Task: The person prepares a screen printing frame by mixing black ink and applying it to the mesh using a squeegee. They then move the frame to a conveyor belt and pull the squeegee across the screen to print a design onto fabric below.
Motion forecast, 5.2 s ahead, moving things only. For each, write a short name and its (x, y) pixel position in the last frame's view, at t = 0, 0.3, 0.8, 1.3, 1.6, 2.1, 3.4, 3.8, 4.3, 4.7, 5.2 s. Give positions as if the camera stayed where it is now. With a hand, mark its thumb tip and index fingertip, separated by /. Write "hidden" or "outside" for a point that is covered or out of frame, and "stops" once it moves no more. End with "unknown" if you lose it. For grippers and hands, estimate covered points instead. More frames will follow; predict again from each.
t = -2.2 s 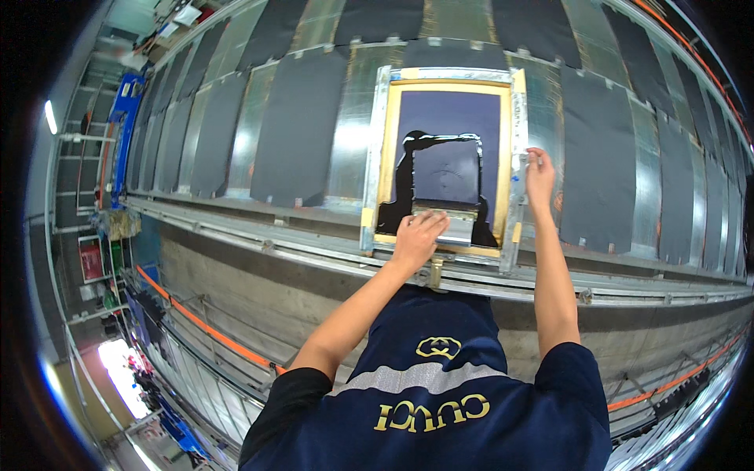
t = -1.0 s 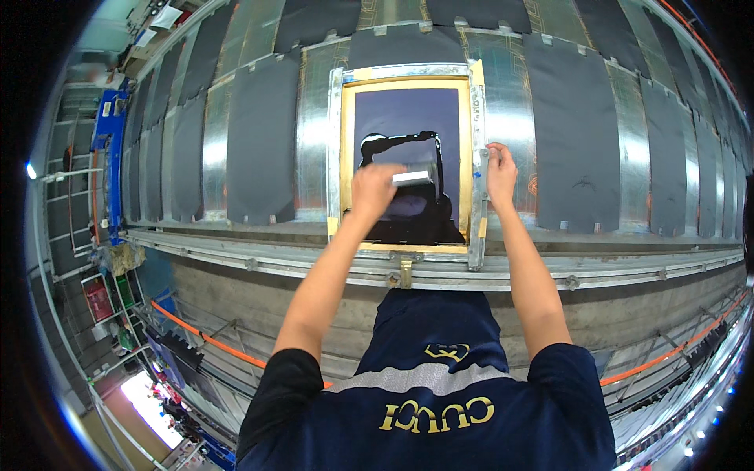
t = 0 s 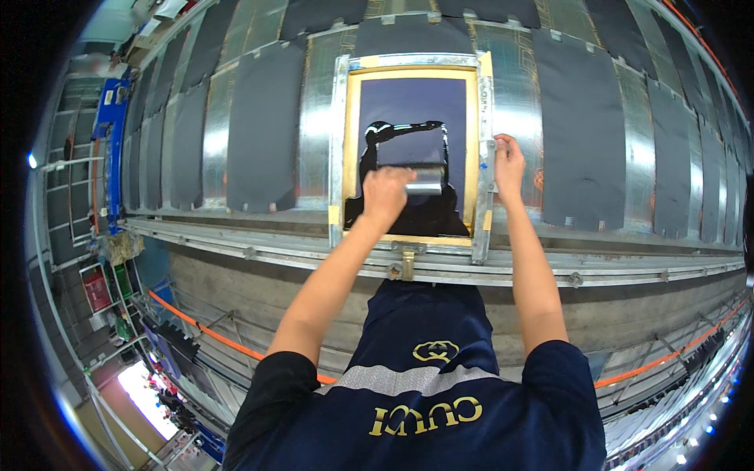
screen printing frame: (412, 153) (404, 152) (273, 157) (268, 162) (270, 160) (270, 162) (197, 171) stops
metal squeegee: (411, 180) (406, 207) (277, 205) (260, 221) (259, 150) (259, 194) (202, 208) (190, 218) (188, 166) (188, 182) (192, 198)
left hand: (398, 184)/(412, 177) (394, 226)/(408, 204) (277, 223)/(279, 203) (257, 233)/(261, 218) (251, 164)/(258, 149) (252, 193)/(258, 185) (202, 219)/(202, 204) (190, 228)/(189, 215) (185, 173)/(187, 165) (185, 185)/(186, 179) (190, 203)/(193, 196)
right hand: (500, 140)/(496, 139) (498, 131)/(494, 129) (344, 135)/(346, 134) (323, 138)/(326, 137) (325, 140)/(328, 139) (325, 141)/(328, 140) (231, 149)/(234, 148) (216, 157)/(220, 156) (216, 157)/(221, 156) (218, 156)/(222, 155) (223, 155)/(227, 153)

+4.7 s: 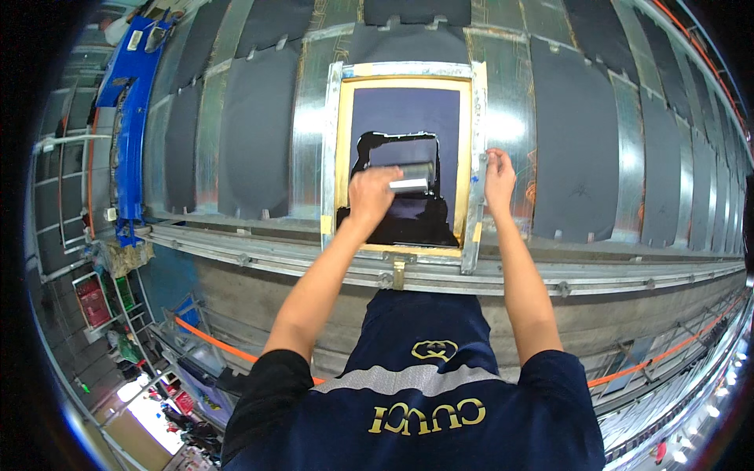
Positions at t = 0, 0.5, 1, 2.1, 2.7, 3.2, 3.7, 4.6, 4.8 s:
screen printing frame: (404, 162) (402, 164) (317, 160) (263, 170) (265, 169) (254, 169) (188, 175) stops
metal squeegee: (401, 178) (402, 206) (329, 214) (255, 160) (258, 155) (259, 215) (195, 212) (181, 169) (185, 192)
left hand: (387, 183)/(399, 172) (389, 214)/(404, 204) (325, 234)/(331, 212) (247, 167)/(253, 158) (250, 162)/(258, 152) (256, 228)/(259, 213) (195, 223)/(194, 208) (179, 176)/(182, 167) (182, 198)/(185, 192)
right hand: (492, 152)/(489, 150) (491, 151)/(487, 149) (406, 134)/(404, 132) (318, 150)/(321, 149) (320, 149)/(323, 148) (318, 139)/(319, 138) (221, 158)/(224, 156) (213, 164)/(218, 162) (213, 163)/(217, 162)

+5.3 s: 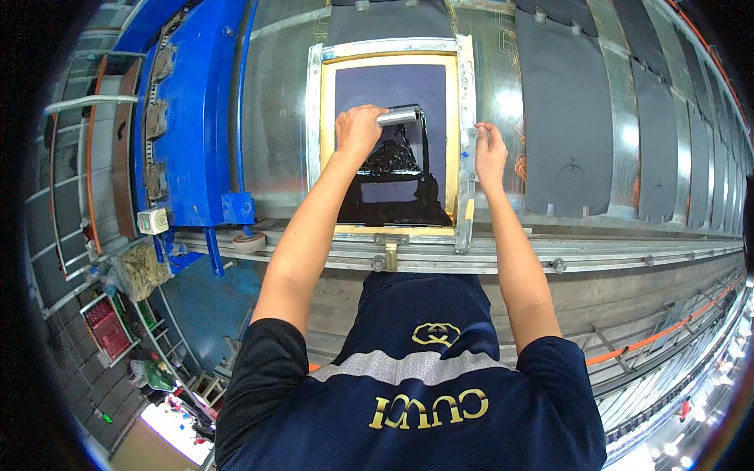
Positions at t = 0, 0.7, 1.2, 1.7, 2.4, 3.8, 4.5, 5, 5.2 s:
screen printing frame: (390, 144) (393, 145) (396, 136) (355, 120) (134, 299) (144, 291) (133, 254) (117, 214) (116, 188)
metal squeegee: (389, 117) (390, 212) (334, 179) (262, 195) (147, 328) (137, 312) (122, 269) (101, 212) (99, 183)
left hand: (376, 121)/(387, 111) (376, 229)/(393, 214) (325, 200)/(317, 190) (237, 216)/(275, 181) (141, 342)/(154, 322) (130, 313)/(134, 309) (117, 268)/(122, 264) (95, 213)/(101, 210) (91, 180)/(97, 173)
right hand: (482, 127)/(479, 126) (485, 122)/(482, 119) (483, 124)/(480, 117) (571, 90)/(574, 68) (105, 232)/(108, 226) (135, 313)/(136, 311) (105, 337)/(101, 336) unknown

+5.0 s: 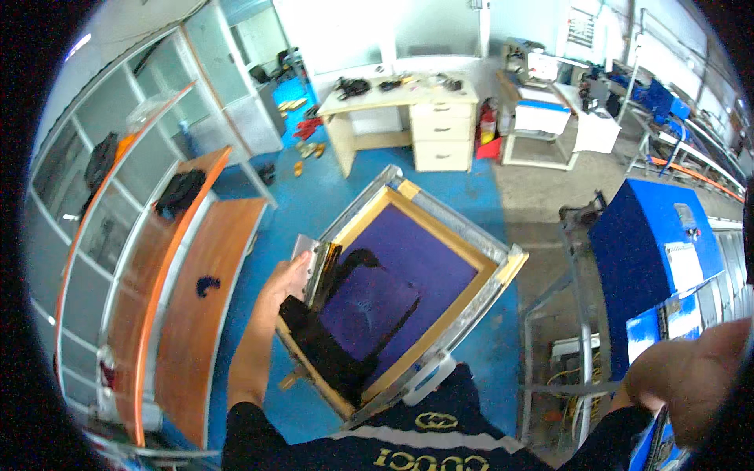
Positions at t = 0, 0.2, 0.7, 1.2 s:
screen printing frame: (386, 294) (426, 246) (422, 281) (459, 257)
metal squeegee: (316, 270) (361, 213) (364, 242) (409, 208)
left hand: (304, 255)/(309, 267) (361, 188)/(367, 196) (358, 228)/(360, 242) (411, 190)/(411, 203)

